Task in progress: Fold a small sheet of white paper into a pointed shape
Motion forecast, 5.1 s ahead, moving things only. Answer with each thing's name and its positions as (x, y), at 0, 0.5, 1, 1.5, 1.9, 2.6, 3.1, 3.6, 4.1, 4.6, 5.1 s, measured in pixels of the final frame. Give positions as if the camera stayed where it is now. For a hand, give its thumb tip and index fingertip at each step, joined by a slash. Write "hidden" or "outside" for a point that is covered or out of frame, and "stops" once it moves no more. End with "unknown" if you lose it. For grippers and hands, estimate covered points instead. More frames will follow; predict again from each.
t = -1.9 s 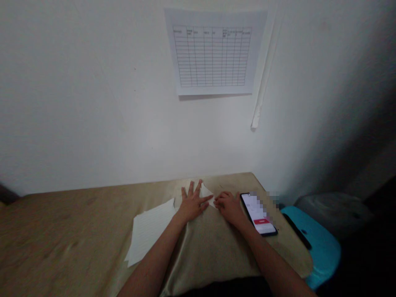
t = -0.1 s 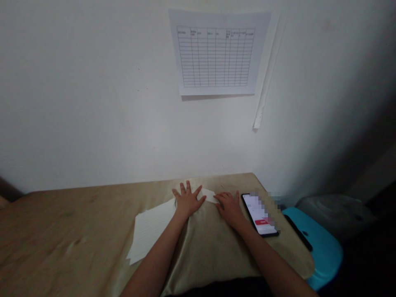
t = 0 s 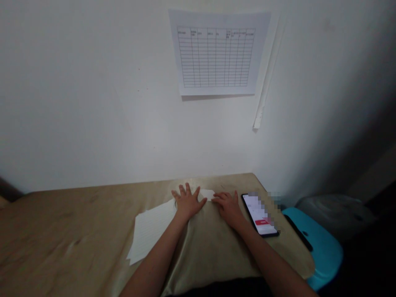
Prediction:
left hand: (207, 199)/(198, 187) (204, 208)/(199, 197) (207, 206)/(209, 204) (208, 206)/(209, 205) (209, 206)/(208, 205) (208, 203)/(208, 203) (208, 201)/(208, 202) stops

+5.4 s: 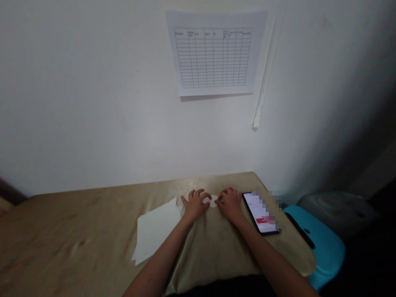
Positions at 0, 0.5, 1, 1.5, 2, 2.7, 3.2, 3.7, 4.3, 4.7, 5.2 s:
right hand: (217, 200)/(219, 200) (220, 200)/(219, 200) (223, 201)/(218, 200) (216, 202)/(218, 199) (222, 201)/(219, 199) (221, 203)/(220, 201) (218, 205)/(215, 204) (224, 206)/(214, 201) (217, 208)/(213, 206) (215, 207)/(213, 207) (215, 205)/(213, 205)

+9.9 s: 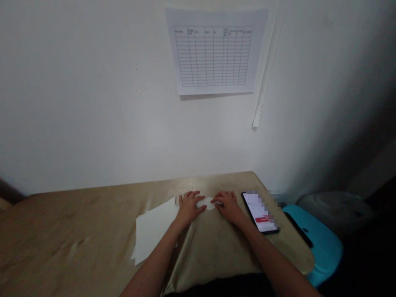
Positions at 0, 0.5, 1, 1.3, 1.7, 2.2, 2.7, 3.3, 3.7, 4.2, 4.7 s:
left hand: (205, 207)/(205, 198) (205, 207)/(204, 199) (207, 206)/(207, 198) (207, 201)/(207, 195) (207, 204)/(208, 202) stops
right hand: (217, 205)/(212, 203) (216, 205)/(212, 200) (216, 200)/(216, 200) (218, 197)/(217, 198) (219, 200)/(216, 201) (219, 205)/(215, 204) (217, 205)/(215, 205) (218, 202)/(216, 203) stops

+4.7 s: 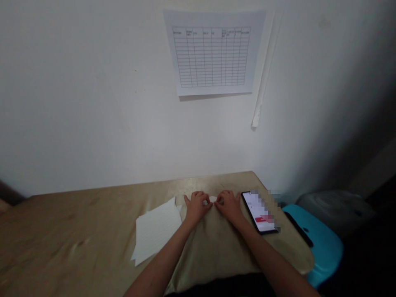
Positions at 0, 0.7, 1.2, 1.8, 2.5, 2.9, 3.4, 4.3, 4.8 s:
left hand: (211, 203)/(209, 204) (207, 205)/(210, 201) (203, 206)/(209, 201) (210, 205)/(210, 203) (203, 206)/(209, 201) (203, 204)/(208, 198) (207, 204)/(210, 198) stops

